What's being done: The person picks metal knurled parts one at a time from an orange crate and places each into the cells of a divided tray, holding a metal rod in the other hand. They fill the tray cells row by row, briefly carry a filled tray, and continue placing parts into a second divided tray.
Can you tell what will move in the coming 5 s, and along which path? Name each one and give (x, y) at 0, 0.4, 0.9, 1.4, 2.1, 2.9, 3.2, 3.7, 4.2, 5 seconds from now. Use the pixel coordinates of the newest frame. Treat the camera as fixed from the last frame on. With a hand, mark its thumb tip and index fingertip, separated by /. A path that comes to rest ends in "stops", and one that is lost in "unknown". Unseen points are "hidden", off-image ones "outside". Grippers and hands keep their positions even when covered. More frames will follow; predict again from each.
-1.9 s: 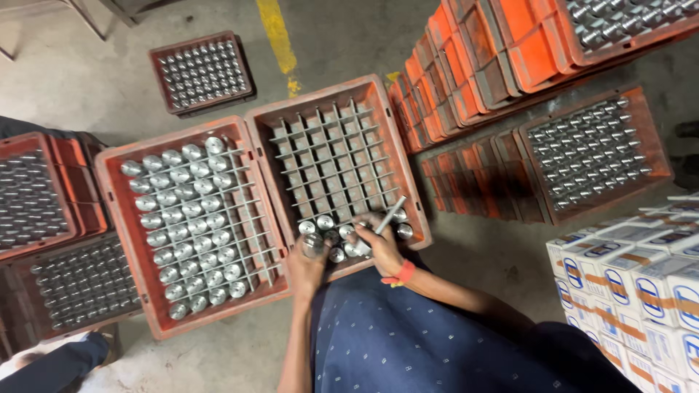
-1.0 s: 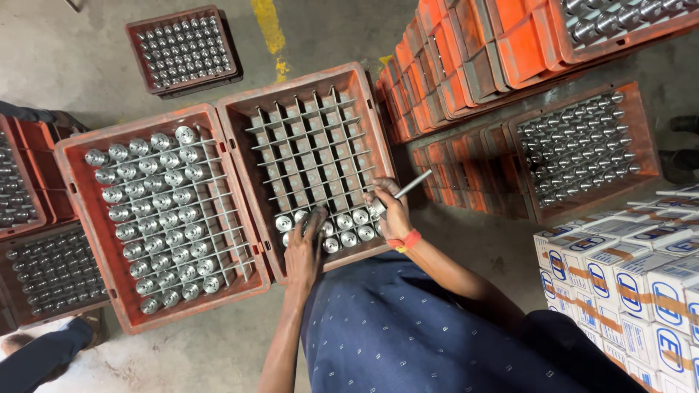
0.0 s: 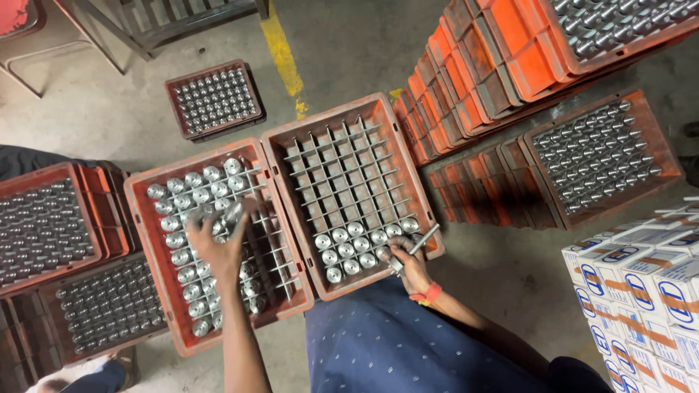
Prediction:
metal rod tool with pronged head: (415, 248) (396, 239) (405, 241) (458, 216) (441, 243) (445, 267) (422, 247) (434, 244) (490, 204) (443, 264)
cylindrical steel part: (233, 214) (339, 265) (386, 272) (369, 230) (372, 224) stops
cylindrical steel part: (237, 182) (237, 182) (237, 182) (237, 182) (237, 182) (234, 189) (313, 246) (407, 278) (388, 230) (388, 217)
left hand: (247, 214)/(223, 209) (355, 262)/(347, 256) (398, 278)/(384, 269) (367, 260)/(369, 235) (360, 222)/(348, 202) (249, 192)/(225, 184) (330, 239)/(322, 243) (416, 286)/(405, 273) (389, 244)/(372, 225) (241, 181)/(211, 167)
right hand: (391, 246)/(389, 240) (372, 244)/(369, 237) (378, 247)/(373, 244) (435, 211)/(432, 205) (427, 232)/(413, 244) (429, 255)/(417, 264) (404, 242)/(395, 255) (407, 244)/(405, 267) (467, 195)/(457, 209) (427, 251)/(414, 261)

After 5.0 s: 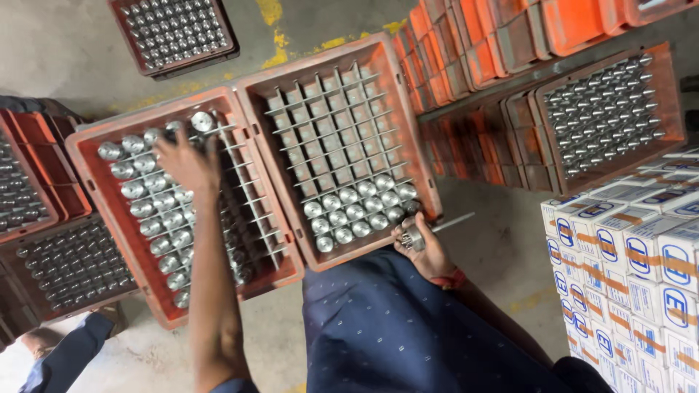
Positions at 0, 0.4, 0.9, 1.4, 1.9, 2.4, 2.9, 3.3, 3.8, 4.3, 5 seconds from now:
metal rod tool with pronged head: (437, 228) (431, 237) (388, 202) (397, 201) (461, 177) (446, 199) (410, 216) (383, 205) (402, 206) (434, 188) (405, 204)
cylindrical steel part: (202, 121) (197, 128) (340, 241) (378, 234) (403, 174) stops
cylindrical steel part: (242, 275) (242, 275) (242, 275) (242, 275) (242, 275) (243, 268) (224, 297) (332, 246) (386, 240) (302, 193) (305, 190)
cylindrical steel part: (236, 257) (236, 257) (236, 257) (236, 257) (236, 257) (236, 257) (236, 257) (236, 257) (236, 257) (236, 257) (222, 270)
left hand: (215, 133)/(177, 115) (214, 133)/(180, 119) (356, 236)/(343, 230) (393, 241)/(377, 218) (391, 199)/(399, 178) (249, 272)/(220, 266) (226, 309)/(199, 298) (345, 240)/(333, 239) (397, 250)/(381, 230) (295, 211)/(297, 184) (235, 268)/(209, 266)
right hand: (421, 214)/(408, 224) (415, 223)/(401, 233) (363, 200)/(356, 215) (374, 201)/(369, 219) (446, 163)/(434, 172) (431, 186)/(416, 189) (388, 209)/(379, 218) (355, 209)/(351, 206) (373, 212)/(370, 207) (412, 184)/(408, 178) (387, 200)/(380, 208)

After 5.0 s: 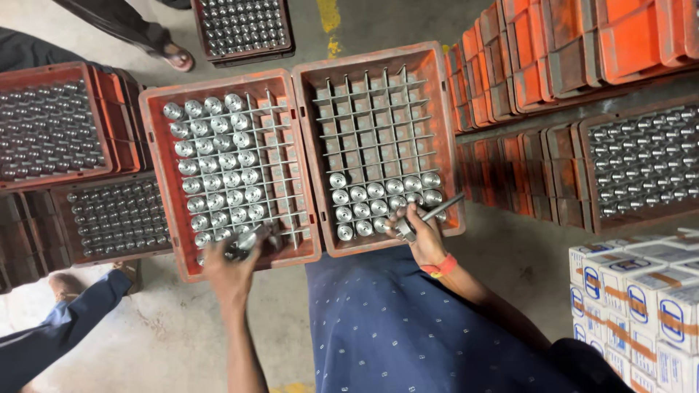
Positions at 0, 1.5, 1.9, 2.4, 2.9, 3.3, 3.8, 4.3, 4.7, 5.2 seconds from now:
metal rod tool with pronged head: (429, 214) (453, 202) (442, 212) (416, 217) (412, 211) (458, 183) (465, 210) (436, 209) (407, 212) (411, 215)
cylindrical steel part: (247, 240) (350, 178) stops
cylindrical steel part: (256, 212) (256, 212) (257, 211) (241, 240) (389, 239) (382, 216) (374, 172) stops
cylindrical steel part: (253, 194) (253, 194) (253, 194) (253, 194) (253, 194) (253, 194) (253, 194) (253, 195) (297, 223) (387, 236)
left hand: (257, 244)/(234, 237) (335, 207)/(338, 185) (265, 222)/(244, 208) (257, 236)/(232, 222) (399, 248)/(387, 233) (392, 225)/(370, 209) (325, 205)/(326, 189) (265, 198)/(245, 184) (312, 212)/(307, 214) (394, 241)/(380, 217)
right hand: (413, 207)/(404, 214) (428, 193)/(427, 186) (417, 207)/(415, 200) (391, 216)/(389, 210) (386, 210)/(384, 204) (433, 177)/(431, 169) (447, 198)/(445, 191) (411, 204)/(408, 198) (382, 214)/(381, 207) (385, 210)/(383, 207)

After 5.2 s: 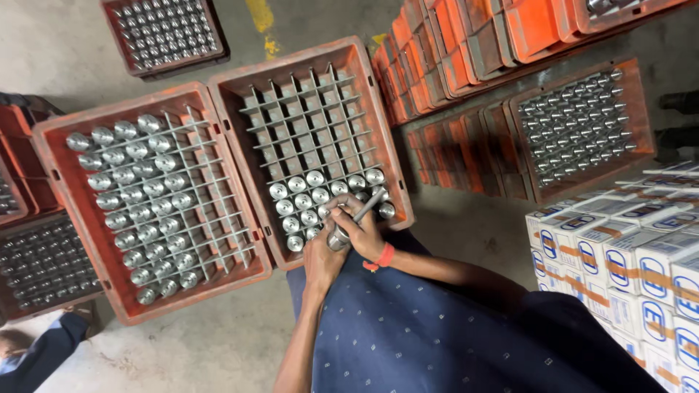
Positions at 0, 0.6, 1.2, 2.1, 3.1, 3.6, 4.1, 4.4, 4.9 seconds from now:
metal rod tool with pronged head: (360, 213) (431, 163) (415, 200) (354, 203) (431, 184) (414, 197) (385, 212) (356, 203) (360, 206)
cylindrical steel part: (339, 238) (336, 188) (332, 169) stops
cylindrical steel part: (181, 201) (181, 201) (185, 197) (312, 242) (353, 164) stops
cylindrical steel part: (175, 181) (175, 181) (175, 181) (175, 181) (175, 181) (174, 177) (149, 227) (289, 234) (342, 238)
left hand: (350, 241)/(333, 218) (343, 200)/(326, 181) (200, 203)/(171, 193) (327, 239)/(316, 229) (342, 187)/(342, 170) (187, 178)/(156, 168) (185, 222)/(151, 218) (306, 230)/(297, 226) (354, 242)/(336, 219)
right hand: (334, 212)/(331, 209) (405, 155)/(402, 147) (391, 195)/(388, 189) (327, 207)/(324, 202) (409, 179)/(405, 171) (390, 194)/(386, 187) (363, 209)/(359, 202) (329, 208)/(326, 202) (334, 210)/(330, 206)

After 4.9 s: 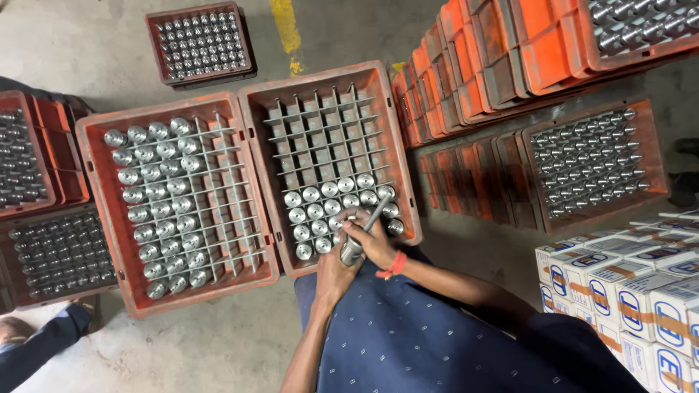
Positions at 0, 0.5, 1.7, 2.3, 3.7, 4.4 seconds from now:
metal rod tool with pronged head: (370, 223) (449, 202) (390, 232) (366, 227) (409, 240) (351, 215)
cylindrical steel part: (351, 252) (380, 180) (381, 174) stops
cylindrical steel part: (191, 164) (191, 164) (186, 210) (343, 249) (286, 178) (286, 178)
cylindrical steel part: (188, 145) (188, 145) (188, 145) (188, 145) (184, 146) (326, 254)
left hand: (362, 257)/(346, 234) (375, 198)/(377, 179) (201, 203)/(199, 199) (357, 255)/(343, 236) (205, 144)/(175, 135) (338, 261)/(333, 251)
right hand: (345, 224)/(341, 220) (428, 190)/(426, 183) (369, 227)/(366, 218) (340, 224)/(337, 220) (389, 228)/(386, 222) (325, 220)/(324, 216)

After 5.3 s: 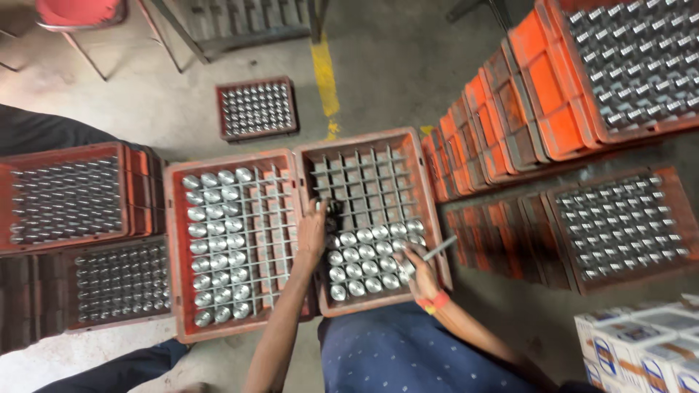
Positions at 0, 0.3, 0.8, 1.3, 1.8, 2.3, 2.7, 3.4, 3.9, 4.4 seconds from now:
metal rod tool with pronged head: (428, 257) (433, 271) (424, 285) (383, 256) (386, 263) (434, 248) (439, 271) (427, 275) (391, 266) (434, 250)
cylindrical steel part: (244, 175) (244, 175) (239, 177) (334, 287) (372, 295) (320, 196) stops
cylindrical steel part: (241, 310) (241, 310) (241, 310) (241, 310) (241, 310) (241, 310) (241, 310) (216, 334) (369, 297) (351, 260)
left hand: (320, 217)/(328, 196) (264, 185)/(249, 170) (252, 183)/(230, 169) (348, 285)/(338, 281) (387, 305)/(377, 291) (319, 199)/(322, 181) (289, 265)/(283, 261) (218, 339)/(195, 325) (378, 302)/(367, 290) (366, 266)/(341, 247)
right hand: (405, 246)/(403, 239) (411, 259)/(409, 251) (401, 272)/(399, 265) (359, 259)/(357, 255) (362, 269)/(358, 265) (409, 239)/(408, 233) (414, 263)/(411, 256) (404, 276)/(402, 271) (368, 266)/(366, 263) (409, 244)/(408, 236)

